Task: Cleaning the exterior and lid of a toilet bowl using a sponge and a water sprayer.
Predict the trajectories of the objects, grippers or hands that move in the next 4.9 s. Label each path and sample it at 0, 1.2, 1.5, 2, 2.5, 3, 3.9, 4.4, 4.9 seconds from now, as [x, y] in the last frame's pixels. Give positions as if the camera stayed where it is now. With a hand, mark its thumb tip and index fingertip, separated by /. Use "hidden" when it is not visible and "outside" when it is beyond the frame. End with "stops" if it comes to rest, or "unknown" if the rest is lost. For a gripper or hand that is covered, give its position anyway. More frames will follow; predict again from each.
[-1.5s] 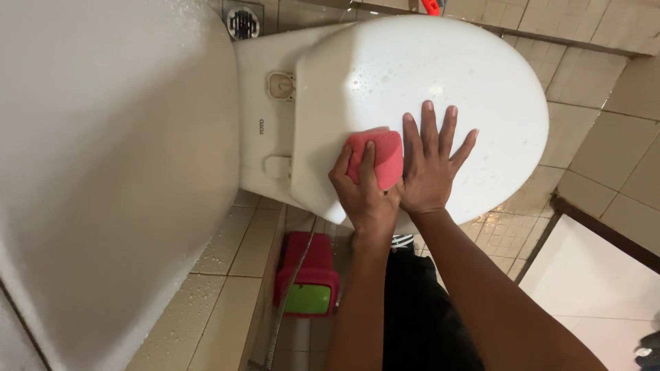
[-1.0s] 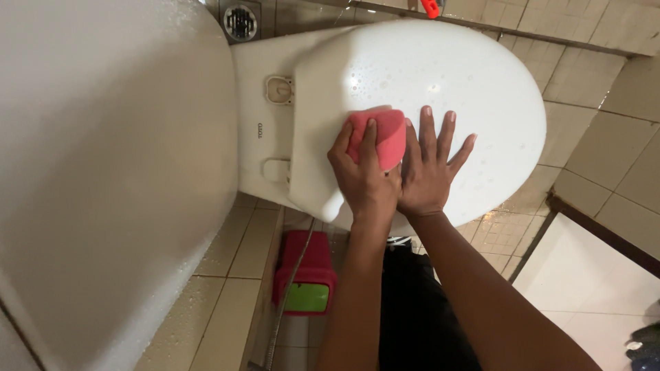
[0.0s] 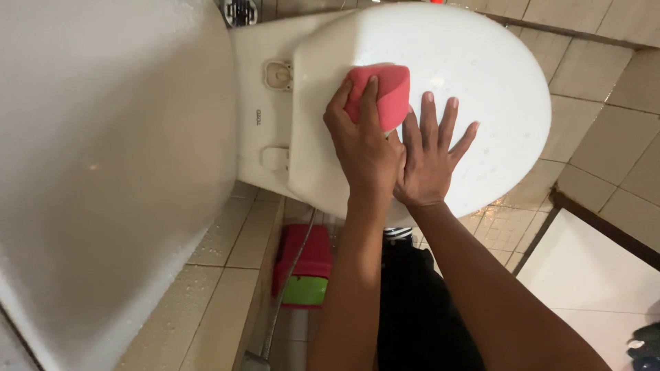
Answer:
pink sponge: [378, 96] [370, 150] [365, 137] [375, 115] [380, 63] [387, 22] [387, 13] [400, 44] [398, 56]
left hand: [390, 117]/[371, 78] [380, 160]/[362, 135] [375, 143]/[358, 126] [370, 100]/[364, 97] [393, 88]/[372, 43] [393, 56]/outside [387, 49]/outside [389, 61]/[383, 24] [396, 86]/[387, 35]
right hand: [398, 142]/[410, 106] [395, 139]/[405, 101] [391, 133]/[401, 94] [389, 130]/[410, 94] [387, 131]/[409, 99] [394, 132]/[406, 102] [396, 140]/[403, 101] [419, 117]/[433, 78] [422, 105]/[442, 61]

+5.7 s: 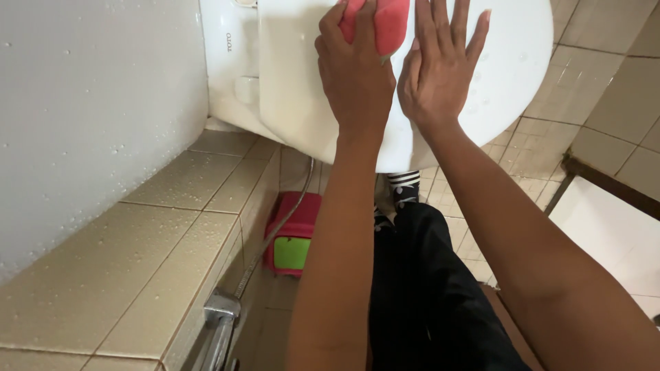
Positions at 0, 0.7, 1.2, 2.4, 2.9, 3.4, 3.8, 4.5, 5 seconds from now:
pink sponge: [376, 23] [379, 15] outside [384, 2] [379, 28] [374, 53] [376, 83] [375, 104] [385, 74]
left hand: [383, 49]/outside [377, 31]/outside [380, 23]/outside [384, 38]/outside [386, 58]/[369, 10] [405, 72]/[366, 36] [385, 101]/[371, 68] [381, 130]/[369, 92] [393, 92]/[378, 56]
right hand: [420, 46]/outside [420, 56]/outside [417, 68]/[428, 17] [415, 75]/[426, 25] [412, 71]/[423, 21] [412, 72]/[422, 20] [412, 70]/[423, 24] [411, 71]/[422, 24] [401, 67]/[426, 23]

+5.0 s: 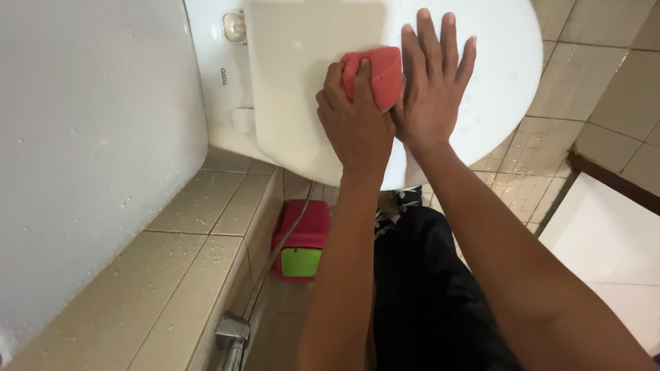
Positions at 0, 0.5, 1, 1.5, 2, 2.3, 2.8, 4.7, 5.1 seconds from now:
pink sponge: [371, 77] [380, 42] [381, 34] [377, 59] [375, 87] [376, 105] [378, 126] [384, 148] [386, 153]
left hand: [381, 94]/[363, 61] [395, 63]/[370, 26] [389, 63]/[372, 15] [386, 74]/[368, 41] [384, 102]/[367, 72] [382, 123]/[368, 91] [385, 145]/[372, 114] [393, 167]/[378, 139] [392, 172]/[379, 145]
right hand: [387, 70]/[410, 25] [395, 69]/[413, 27] [398, 72]/[414, 29] [394, 72]/[412, 28] [386, 74]/[407, 34] [379, 86]/[406, 38] [406, 93]/[412, 48] unknown

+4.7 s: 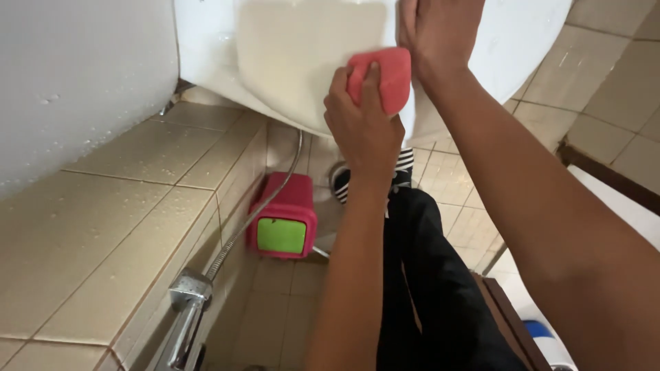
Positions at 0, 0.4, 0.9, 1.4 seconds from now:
pink sponge: [379, 79] [380, 87] [381, 115] [394, 102]
left hand: [387, 107]/[374, 64] [385, 114]/[374, 72] [387, 134]/[377, 101] [404, 123]/[390, 87]

